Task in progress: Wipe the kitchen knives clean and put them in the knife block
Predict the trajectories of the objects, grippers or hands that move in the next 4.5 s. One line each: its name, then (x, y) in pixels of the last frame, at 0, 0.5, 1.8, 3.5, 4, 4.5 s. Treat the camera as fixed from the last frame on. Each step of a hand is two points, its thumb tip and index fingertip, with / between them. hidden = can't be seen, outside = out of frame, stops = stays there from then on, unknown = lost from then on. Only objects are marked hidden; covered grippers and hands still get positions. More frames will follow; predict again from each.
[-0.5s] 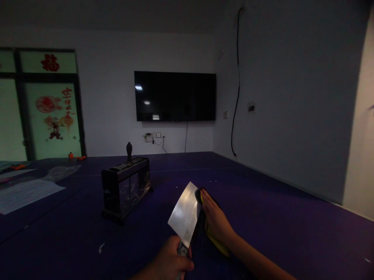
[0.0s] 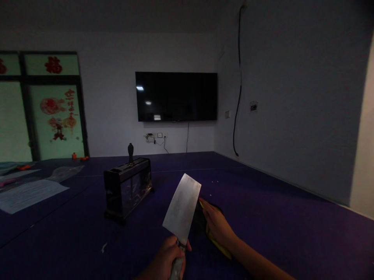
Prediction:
steel cleaver: (182, 215) (137, 155) (131, 142) (142, 153) stops
yellow and dark gray cloth: (211, 229) (214, 228) (222, 226) hidden (222, 226) (223, 226)
black-handled sharpening rod: (131, 155) (131, 155) (131, 155) (131, 155) (127, 141) (122, 123)
left hand: (184, 247)/(190, 248) (123, 148)/(128, 143) (142, 125)/(143, 129) (150, 148)/(153, 137) unknown
right hand: (203, 210)/(197, 199) (209, 209)/(202, 200) (215, 209)/(207, 200) unknown

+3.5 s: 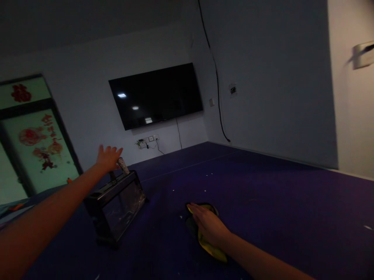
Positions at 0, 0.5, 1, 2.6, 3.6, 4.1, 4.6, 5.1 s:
yellow and dark gray cloth: hidden (204, 234) (205, 234) (185, 261) (180, 266) (179, 271) (179, 272) (181, 271)
black-handled sharpening rod: (113, 177) (100, 163) (84, 145) (181, 224) (178, 221) (183, 221) stops

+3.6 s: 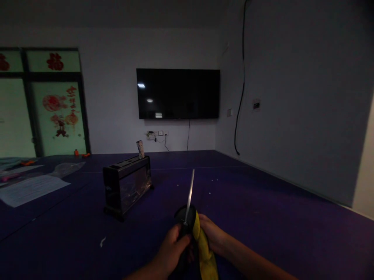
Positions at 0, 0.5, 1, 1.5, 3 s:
yellow and dark gray cloth: (200, 242) (199, 245) (200, 246) (200, 246) (203, 232)
right hand: (188, 223)/(184, 226) (186, 225)/(180, 225) (187, 225)/(181, 223) (188, 224)/(185, 222) (194, 212)/(193, 213)

